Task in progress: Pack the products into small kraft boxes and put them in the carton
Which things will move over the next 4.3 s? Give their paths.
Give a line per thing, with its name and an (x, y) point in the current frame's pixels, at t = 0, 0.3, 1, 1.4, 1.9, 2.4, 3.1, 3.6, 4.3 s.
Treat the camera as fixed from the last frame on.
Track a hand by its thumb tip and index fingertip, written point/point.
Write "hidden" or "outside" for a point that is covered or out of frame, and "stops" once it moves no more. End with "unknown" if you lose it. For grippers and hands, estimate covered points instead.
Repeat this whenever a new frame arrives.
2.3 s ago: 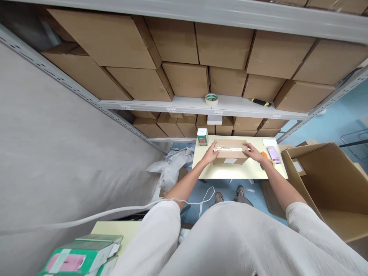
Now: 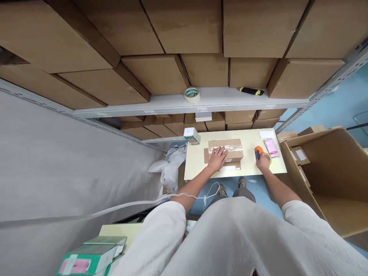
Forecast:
orange and blue tape dispenser: (260, 154) (254, 149) (228, 146) (229, 146) (227, 146) (227, 147) (228, 147) (227, 148) (241, 146)
left hand: (226, 159)/(229, 151) (226, 159)/(229, 152) (220, 159)/(225, 153) (219, 159)/(224, 152) (217, 145)/(217, 140) (220, 145)/(217, 142) (221, 144)/(220, 143) (223, 147)/(220, 143) (234, 144)/(229, 139)
right hand: (256, 158)/(259, 154) (258, 152)/(260, 148) (236, 143)/(234, 141) (233, 151)/(236, 143) (232, 150)/(235, 143) (233, 151)/(235, 144) (235, 150)/(236, 145) (235, 150)/(235, 145) (242, 151)/(245, 144)

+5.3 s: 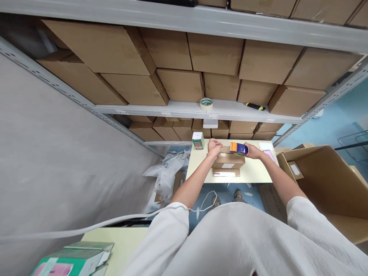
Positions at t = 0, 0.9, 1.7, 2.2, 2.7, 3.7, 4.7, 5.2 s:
orange and blue tape dispenser: (239, 149) (224, 149) (220, 149) (221, 150) (230, 150) (257, 153) (259, 154) (256, 157)
left hand: (222, 146)/(217, 141) (209, 151)/(204, 148) (211, 155)/(210, 153) (219, 159)/(218, 145) stops
right hand: (242, 156)/(244, 150) (233, 153)/(235, 147) (230, 153)/(232, 148) (231, 153)/(230, 148) (241, 152)/(239, 149) (264, 157)/(261, 153) (259, 153)/(260, 158) (253, 164)/(255, 161)

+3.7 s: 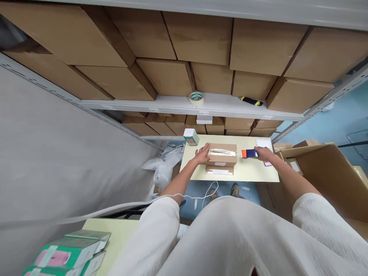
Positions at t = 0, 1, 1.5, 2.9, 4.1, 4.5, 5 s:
small kraft box: (222, 156) (222, 156) (222, 158) (225, 143) (224, 147) (223, 149) (222, 151)
left hand: (211, 159)/(211, 144) (211, 159)/(210, 143) (211, 159)/(211, 145) (211, 153)/(203, 140) (209, 151)/(200, 144) (210, 151)/(214, 146) (212, 167)/(214, 144)
right hand: (259, 157)/(256, 153) (254, 152)/(255, 157) (247, 163)/(250, 160) (238, 153)/(244, 145) unknown

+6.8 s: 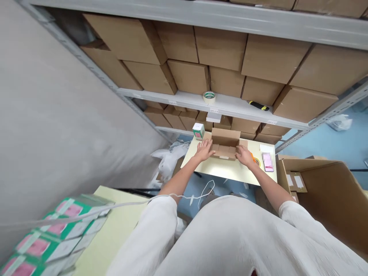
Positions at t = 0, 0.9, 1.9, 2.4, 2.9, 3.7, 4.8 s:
wad of white packing paper: hidden hidden (167, 242) (167, 242) (172, 229) (173, 231) (162, 248)
left hand: (214, 152)/(212, 140) outside/(169, 265) outside (175, 264)/(174, 253) (180, 245)/(180, 238) (179, 243)/(179, 238) (163, 252)/(154, 245)
right hand: (237, 153)/(235, 146) (193, 242)/(187, 237) (176, 268)/(173, 263) (183, 238)/(182, 235) (186, 231)/(181, 227) (180, 227)/(178, 225) (160, 246)/(159, 241)

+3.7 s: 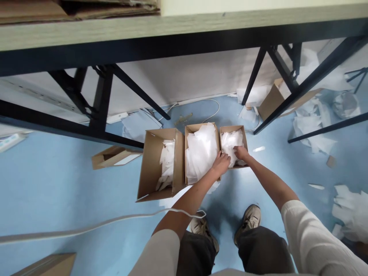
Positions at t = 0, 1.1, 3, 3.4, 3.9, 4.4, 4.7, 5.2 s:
wad of white packing paper: (231, 146) (283, 136) hidden hidden hidden hidden hidden hidden
left hand: (227, 163)/(230, 160) (283, 145)/(279, 115) unknown
right hand: (236, 152)/(233, 149) (296, 128)/(284, 123) unknown

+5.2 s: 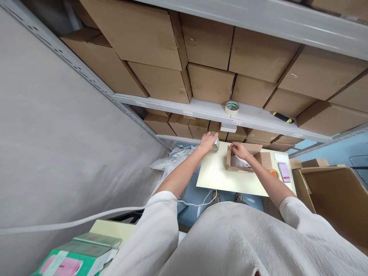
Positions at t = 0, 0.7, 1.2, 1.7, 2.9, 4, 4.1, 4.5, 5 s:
orange and blue tape dispenser: (273, 174) (273, 174) (273, 174) (273, 174) (273, 174) (271, 171) (270, 171) (271, 171) (276, 158)
green and white product box: (214, 143) (242, 141) (249, 158) (249, 159) (249, 159) hidden hidden hidden hidden
left hand: (214, 147)/(217, 138) (232, 145)/(233, 130) (235, 161)/(238, 154) (234, 152)/(236, 147) (235, 161)/(232, 149) (246, 167)/(248, 159) stops
right hand: (234, 149)/(230, 148) (246, 149)/(251, 135) (259, 162)/(256, 155) (268, 156)/(264, 153) (261, 151)/(260, 148) (271, 173)/(270, 172) (271, 176)/(271, 175) (268, 177)/(267, 175) (278, 162)/(275, 162)

